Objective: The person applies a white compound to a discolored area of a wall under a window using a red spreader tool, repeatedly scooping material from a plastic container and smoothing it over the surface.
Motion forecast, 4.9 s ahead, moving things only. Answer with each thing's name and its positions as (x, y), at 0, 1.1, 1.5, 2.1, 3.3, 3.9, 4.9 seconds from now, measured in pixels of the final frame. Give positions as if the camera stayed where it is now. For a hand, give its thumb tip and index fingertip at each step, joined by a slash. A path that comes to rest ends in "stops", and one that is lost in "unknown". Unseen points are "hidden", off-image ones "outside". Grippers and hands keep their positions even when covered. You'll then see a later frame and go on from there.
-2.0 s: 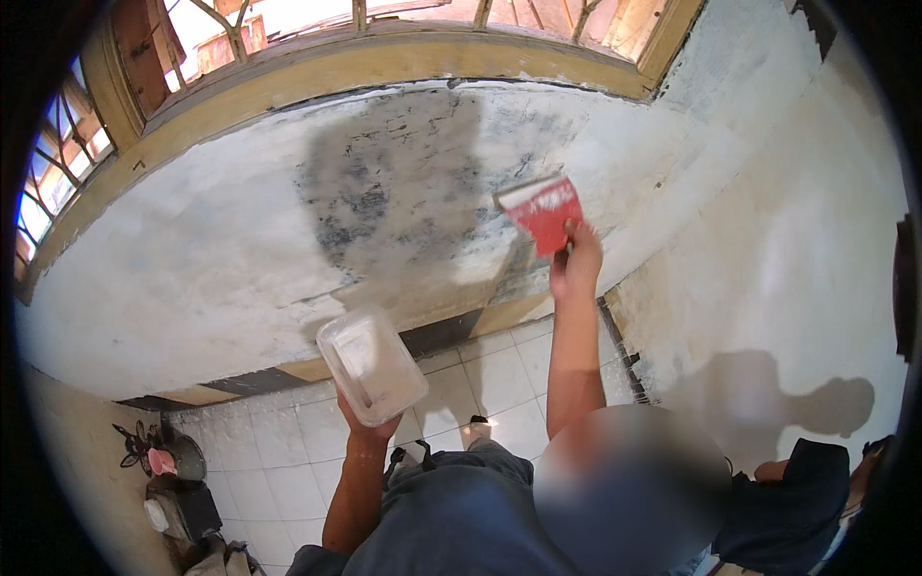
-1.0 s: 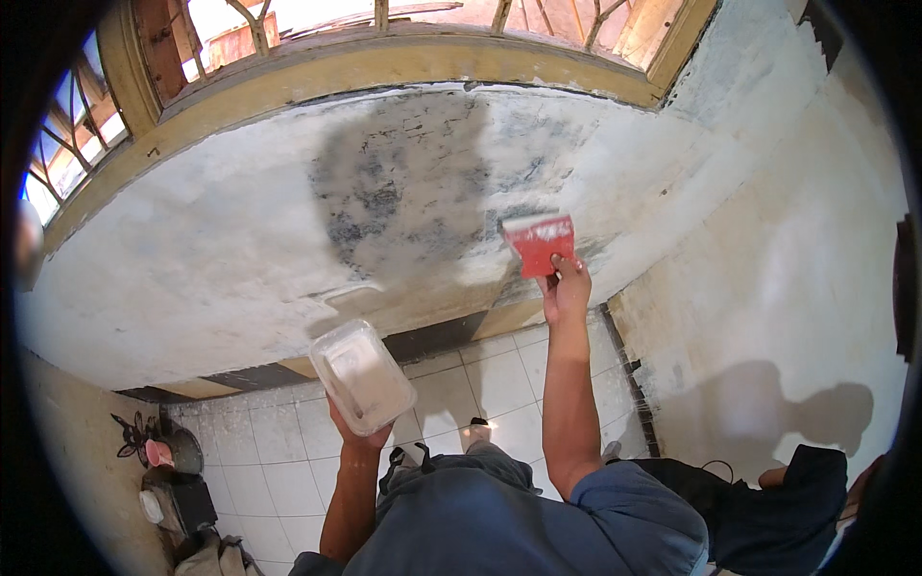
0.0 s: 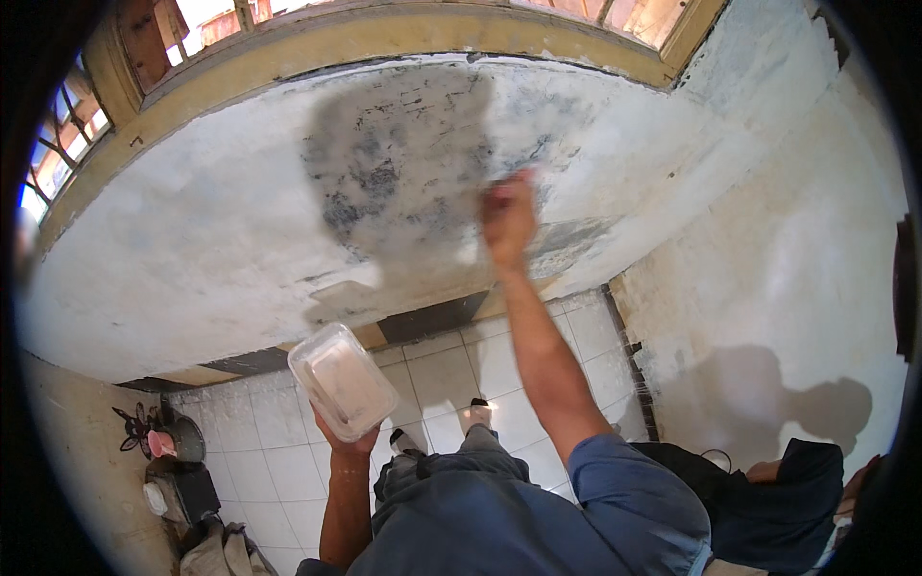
red plastic spreader: (507, 187) (464, 264) (416, 220) (474, 194) (472, 277) (488, 252) (539, 220)
clear plastic container of white compound: (343, 382) (335, 401) (341, 396) (347, 395) (326, 411) (337, 406) (359, 407)
left hand: (315, 389)/(334, 364) (307, 410)/(326, 383) (315, 403)/(335, 377) (320, 403)/(341, 376) (305, 420)/(318, 394) (318, 413)/(330, 386) (332, 412)/(351, 387)
right hand: (495, 197)/(501, 195) (466, 265)/(479, 269) (402, 240)/(410, 240) (462, 205)/(468, 203) (462, 274)/(466, 281) (465, 249)/(472, 256) (526, 234)/(530, 239)

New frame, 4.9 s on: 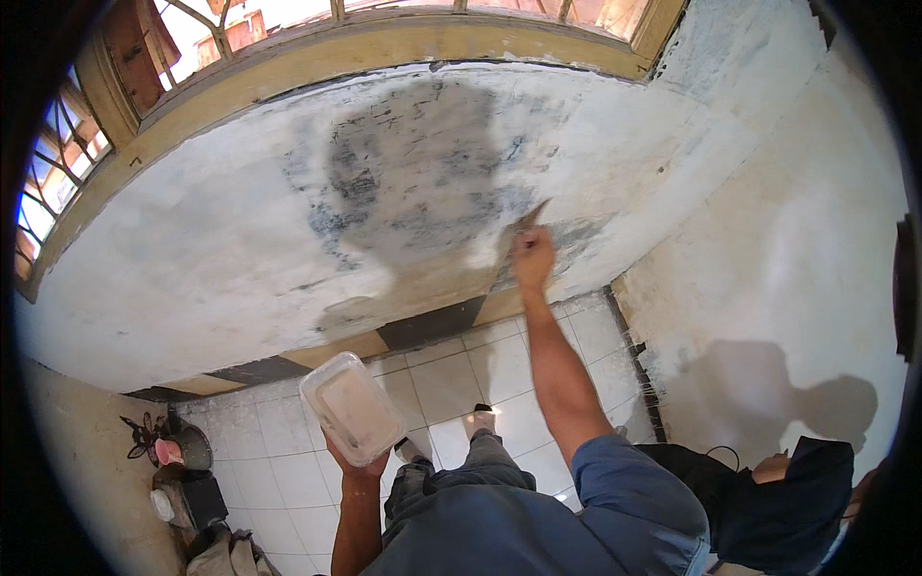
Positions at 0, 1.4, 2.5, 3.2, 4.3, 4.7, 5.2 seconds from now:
red plastic spreader: (529, 222) (416, 309) (415, 219) (480, 234) (449, 220) (380, 240) (401, 290)
clear plastic container of white compound: (353, 409) (334, 422) (346, 401) (339, 433) (340, 416) (335, 421) (342, 414)
left hand: (327, 414)/(345, 390) (307, 428)/(326, 402) (321, 408)/(340, 381) (314, 441)/(329, 416) (312, 423)/(332, 394) (306, 429)/(326, 401) (311, 422)/(332, 394)
right hand: (516, 236)/(520, 241) (425, 310)/(430, 307) (403, 237)/(415, 215) (463, 243)/(471, 244) (450, 240)/(457, 227) (398, 231)/(401, 232) (409, 289)/(407, 285)

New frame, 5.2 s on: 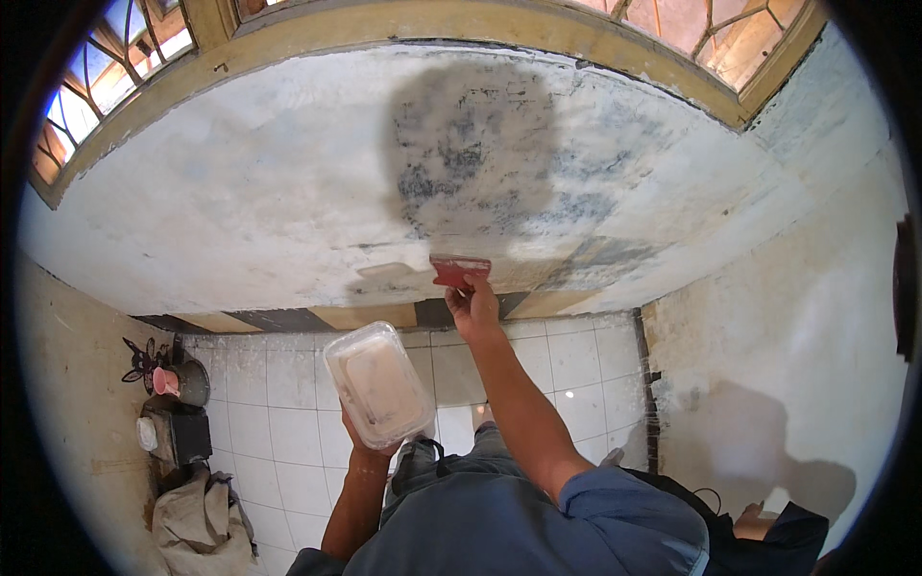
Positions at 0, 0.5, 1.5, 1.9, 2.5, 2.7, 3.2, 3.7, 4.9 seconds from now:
red plastic spreader: (461, 271) (511, 239) (533, 276) (523, 258) (514, 247) (579, 275) (512, 244) (516, 212) (445, 348)
clear plastic container of white compound: (377, 384) (372, 390) (395, 376) (381, 384) (390, 373) (392, 375) (387, 377) (376, 382) (421, 358)
left hand: (343, 387)/(371, 363) (341, 393)/(367, 369) (363, 377)/(392, 354) (350, 385)/(375, 361) (360, 373)/(387, 352) (361, 373)/(390, 352) (360, 377)/(383, 354) (345, 384)/(370, 359) (379, 352)/(420, 331)
right hand: (471, 271)/(468, 267) (526, 244)/(519, 241) (548, 273)/(544, 268) (528, 251)/(526, 247) (514, 263)/(517, 246) (569, 278)/(574, 269) (511, 257)/(521, 240) (510, 227)/(549, 211) (455, 340)/(465, 323)

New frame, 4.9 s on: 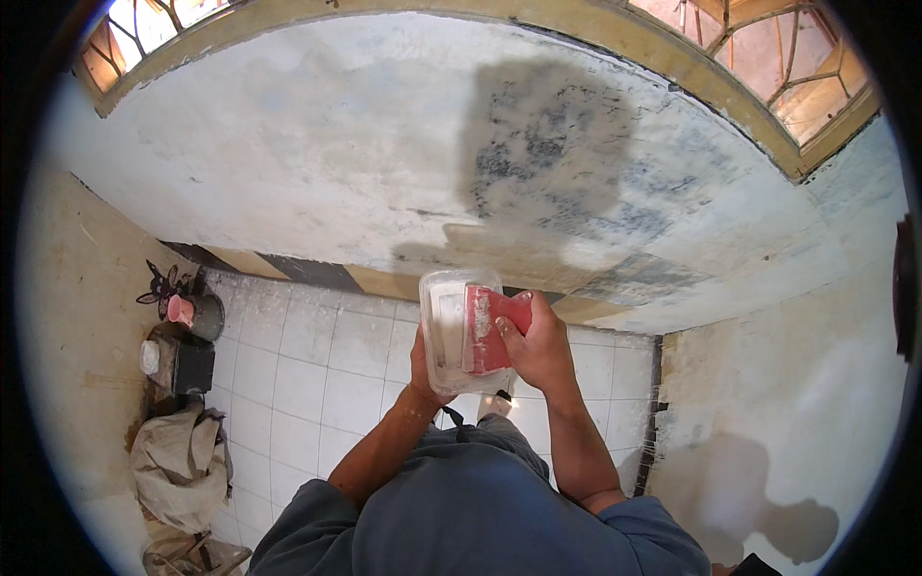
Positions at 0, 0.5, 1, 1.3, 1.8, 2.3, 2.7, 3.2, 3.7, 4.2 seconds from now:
red plastic spreader: (491, 325) (478, 325) (572, 286) (690, 244) (690, 229) (670, 202) (572, 180) (672, 230) (664, 245) (680, 239)
clear plastic container of white compound: (462, 331) (479, 331) (490, 317) (466, 320) (453, 317) (435, 321) (433, 321) (411, 329) (402, 327) (404, 322)
left hand: (422, 317)/(468, 304) (440, 308)/(483, 299) (456, 302)/(493, 291) (434, 308)/(469, 296) (419, 310)/(453, 294) (401, 313)/(433, 298) (404, 320)/(433, 300) (391, 329)/(411, 305) (376, 326)/(399, 304) (374, 319)/(404, 298)
right hand: (504, 319)/(516, 305) (488, 315)/(505, 297) (594, 279)/(588, 271) (698, 247)/(698, 243) (678, 235)/(705, 226) (664, 219)/(685, 203) (566, 201)/(593, 177) (658, 242)/(673, 235) (656, 251)/(666, 243) (665, 246)/(675, 249)

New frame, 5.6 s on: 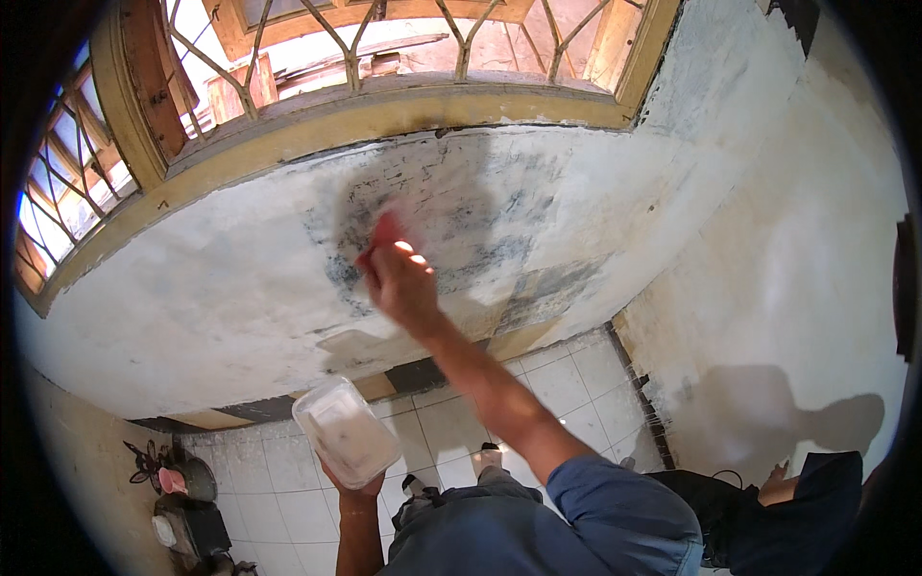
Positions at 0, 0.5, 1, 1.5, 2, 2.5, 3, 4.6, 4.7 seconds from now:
red plastic spreader: (382, 238) (551, 225) (450, 307) (364, 304) (498, 314) (349, 378) (354, 298) (398, 379) (402, 377)
clear plastic container of white compound: (346, 432) (344, 444) (338, 445) (327, 463) (329, 470) (317, 480) (324, 473) (373, 399) (373, 399)
left hand: (320, 439)/(337, 413) (319, 448)/(337, 424) (331, 453)/(331, 429) (308, 469)/(317, 445) (328, 480)/(319, 454) (293, 491)/(305, 463) (308, 480)/(312, 454) (343, 402)/(362, 373) (342, 402)/(361, 373)
right hand: (381, 263)/(391, 254) (538, 244)/(541, 246) (439, 322)/(444, 321) (357, 325)/(365, 317) (486, 318)/(488, 321) (340, 380)/(347, 374) (362, 284)/(362, 283) (414, 370)/(409, 322) (415, 369)/(410, 322)

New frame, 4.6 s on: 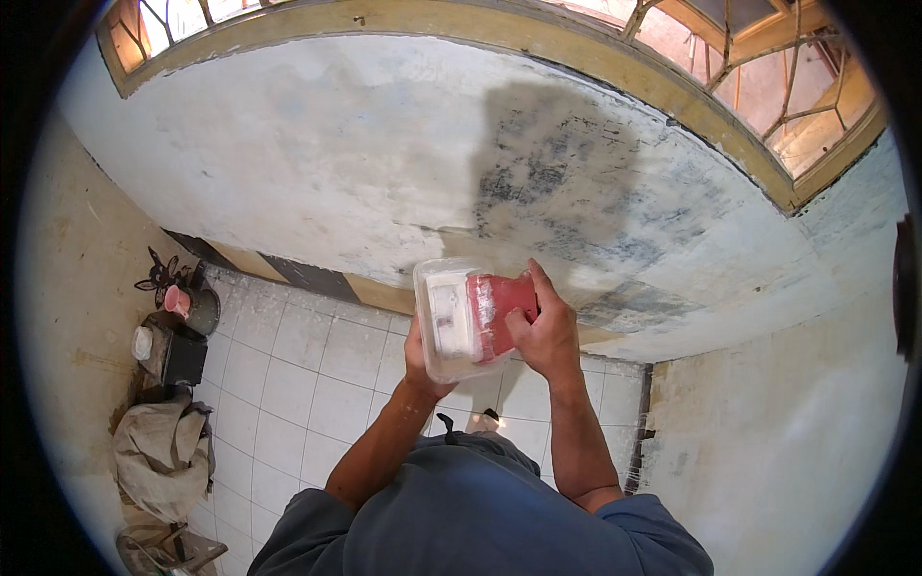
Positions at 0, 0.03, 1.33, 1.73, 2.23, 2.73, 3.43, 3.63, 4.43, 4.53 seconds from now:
red plastic spreader: (497, 312) (503, 312) (525, 303) (603, 275) (730, 249) (710, 248) (673, 233) (734, 223) (709, 241) (738, 270)
clear plastic container of white compound: (458, 320) (458, 320) (476, 312) (503, 304) (451, 319) (437, 317) (425, 321) (427, 322) (422, 324) (417, 326)
left hand: (427, 308)/(459, 289) (427, 308)/(459, 289) (437, 294)/(481, 287) (472, 288)/(509, 281) (420, 303)/(455, 290) (403, 306)/(435, 290) (394, 312)/(428, 300) (393, 313)/(428, 302) (390, 313)/(426, 303) (384, 317)/(421, 306)
right hand: (519, 312)/(535, 265) (520, 312)/(536, 265) (546, 307)/(555, 272) (622, 295)/(633, 274) (725, 247)/(743, 246) (693, 257)/(711, 260) (668, 240)/(683, 241) (709, 229)/(727, 229) (696, 251)/(709, 249) (723, 273)/(734, 273)

